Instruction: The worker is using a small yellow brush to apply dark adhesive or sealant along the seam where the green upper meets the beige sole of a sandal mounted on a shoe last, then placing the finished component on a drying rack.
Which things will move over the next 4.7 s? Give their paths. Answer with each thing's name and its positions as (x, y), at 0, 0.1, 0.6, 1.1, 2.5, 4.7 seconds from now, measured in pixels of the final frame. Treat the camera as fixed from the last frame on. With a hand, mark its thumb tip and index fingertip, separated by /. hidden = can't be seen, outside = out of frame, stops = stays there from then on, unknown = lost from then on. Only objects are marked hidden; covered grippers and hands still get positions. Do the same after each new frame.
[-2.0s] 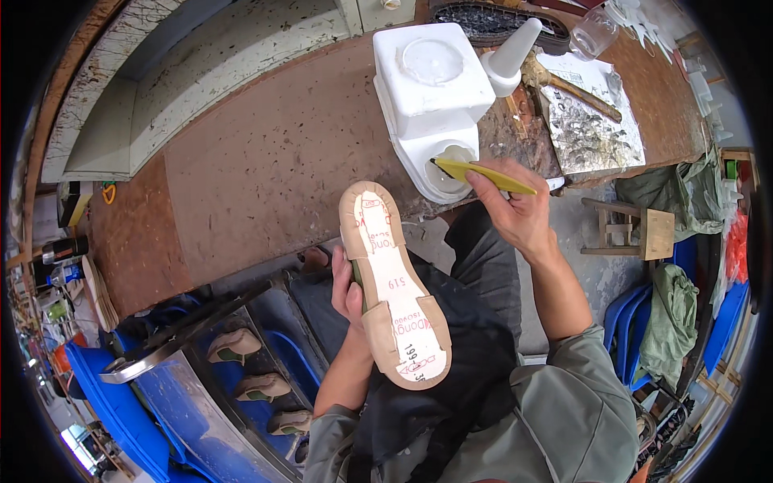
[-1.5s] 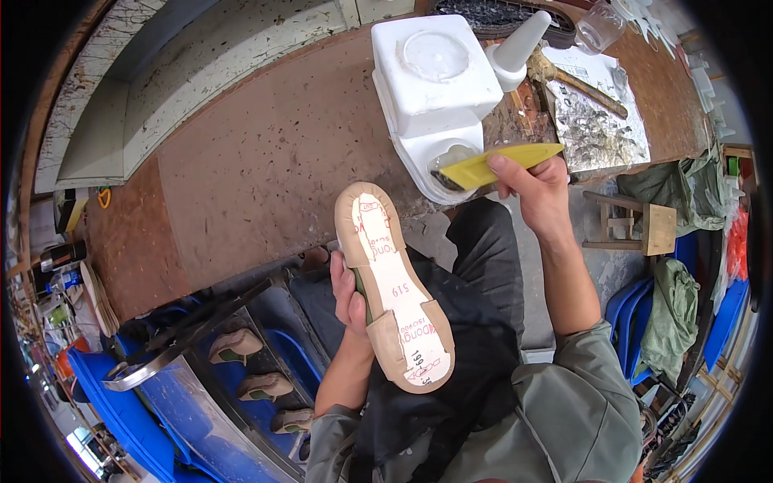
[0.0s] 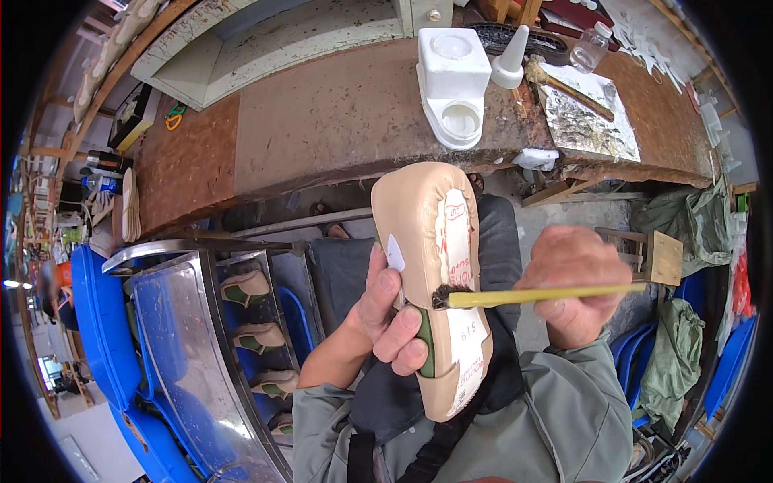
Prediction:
beige sandal on green shoe last: (435, 290) (439, 293) (435, 282) (439, 275) (434, 268) (384, 196)
small yellow brush: (534, 293) (546, 247) (531, 276) (538, 304) (566, 295) (484, 127)
left hand: (438, 278)/(418, 327) (443, 281)/(423, 333) (448, 260)/(432, 313) (444, 266)/(425, 305) (442, 280)/(442, 309) (384, 180)/(350, 157)
right hand: (530, 301)/(535, 279) (545, 255)/(544, 230) (536, 293)/(542, 272) (537, 318)/(542, 296) (580, 317)/(572, 289) (476, 126)/(475, 123)

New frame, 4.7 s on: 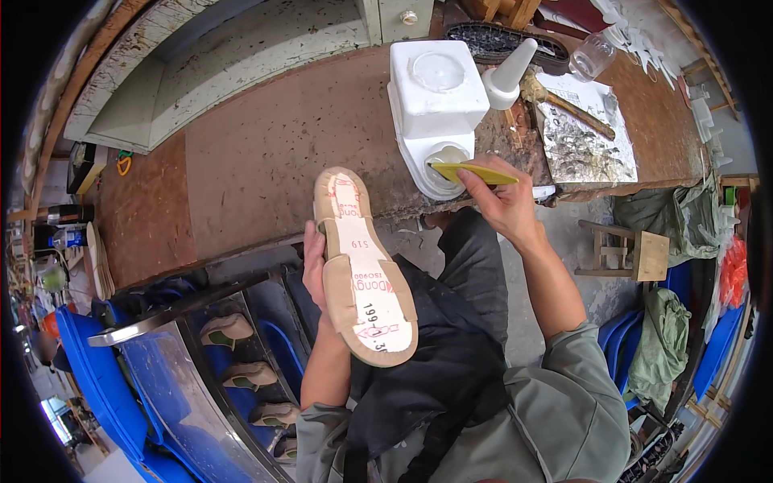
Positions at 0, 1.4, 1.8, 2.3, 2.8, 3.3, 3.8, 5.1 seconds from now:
beige sandal on green shoe last: (361, 268) (391, 378) (413, 376) (428, 376) (439, 382) (444, 392) (455, 392) (335, 395)
small yellow brush: (475, 174) (498, 445) (517, 427) (521, 451) (527, 467) (521, 462) (534, 447) outside
left hand: (359, 246)/(316, 226) (403, 344)/(358, 399) (418, 341)/(370, 381) (424, 339)/(378, 364) (453, 375)/(403, 338) (471, 422)/(461, 357) (473, 436)/(495, 406) (338, 368)/(299, 416)
right hand: (466, 174)/(464, 167) (496, 451)/(497, 442) (516, 432)/(517, 419) (516, 457)/(520, 446) (523, 473)/(528, 464) (520, 473)/(524, 457) (535, 456)/(534, 441) outside

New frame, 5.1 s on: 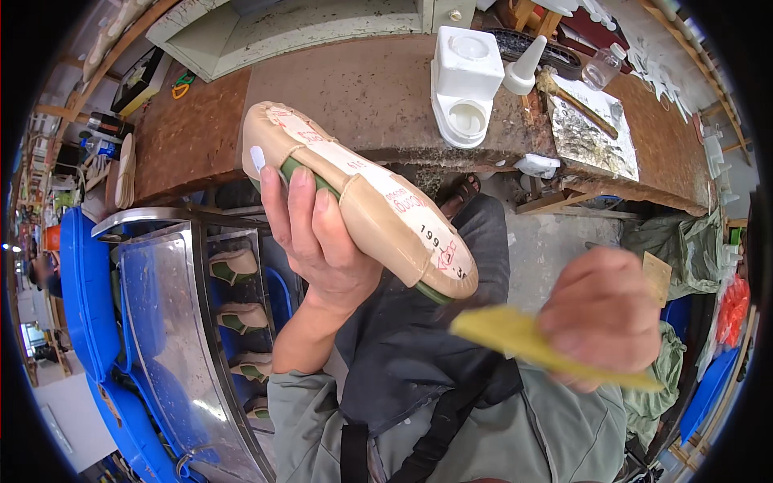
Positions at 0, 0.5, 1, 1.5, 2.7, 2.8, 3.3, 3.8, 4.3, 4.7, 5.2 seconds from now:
beige sandal on green shoe last: (360, 199) (412, 211) (369, 195) (351, 199) (414, 218) (415, 220) (423, 229) (424, 229) (425, 220) (419, 220) (412, 228)
small yellow brush: (546, 347) (563, 340) (570, 163) (489, 128) (501, 169) (504, 184) (520, 203) (530, 252) (532, 309) (532, 309) (549, 242)
left hand: (366, 189)/(325, 192) (429, 215)/(373, 157) (388, 247)/(367, 167) (319, 176)/(362, 172) (405, 253)/(396, 176) (405, 256)/(396, 177) (413, 251)/(406, 174) (424, 240)/(406, 164) (431, 236)/(398, 156) (430, 243)/(392, 159) (415, 253)/(386, 168)
right hand: (525, 338)/(542, 320) (562, 305)/(565, 295) (565, 169)/(558, 157) (484, 127)/(485, 122) (497, 183)/(500, 157) (501, 198)/(505, 174) (526, 214)/(526, 190) (530, 269)/(535, 240) (531, 318)/(536, 293) (528, 313)/(533, 296) (542, 247)/(543, 227)

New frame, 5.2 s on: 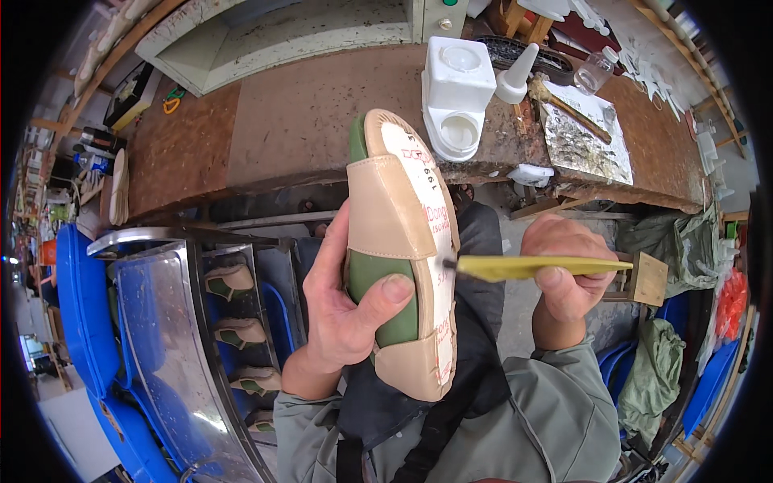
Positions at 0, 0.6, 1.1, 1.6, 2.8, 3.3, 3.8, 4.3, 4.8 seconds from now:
beige sandal on green shoe last: (402, 256) (358, 212) (360, 185) (366, 192) (397, 288) (383, 277) (359, 268) (334, 250) (356, 281)
small yellow brush: (537, 266) (499, 147) (488, 147) (479, 228) (471, 345) (481, 301) (487, 364) (482, 357) (431, 161)
left hand: (406, 283)/(376, 196) (317, 196)/(343, 180) (338, 170)/(340, 156) (344, 182)/(344, 146) (366, 237)/(404, 231) (342, 230)/(384, 214) (308, 220)/(357, 198) (273, 227)/(304, 189) (306, 305)/(334, 214)
right hand: (531, 270)/(531, 251) (495, 141)/(491, 142) (481, 141)/(479, 143) (472, 228)/(472, 208) (462, 371)/(451, 346) (462, 353)/(467, 318) (498, 397)/(499, 385) (493, 379)/(496, 363) (417, 174)/(409, 174)

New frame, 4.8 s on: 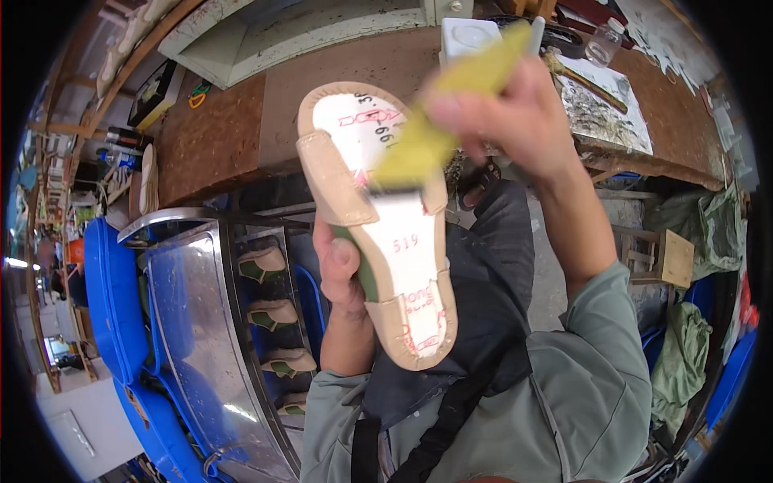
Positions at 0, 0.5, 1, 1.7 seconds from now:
beige sandal on green shoe last: (384, 227) (337, 230) (174, 79) hidden
small yellow brush: (449, 111) (527, 100) (503, 107) (506, 120)
left hand: (335, 244)/(361, 169) (298, 216)/(351, 190) (142, 86)/(178, 44) unknown
right hand: (435, 106)/(428, 114) (536, 87)/(528, 83) (522, 96)/(534, 90) (532, 159)/(528, 169)

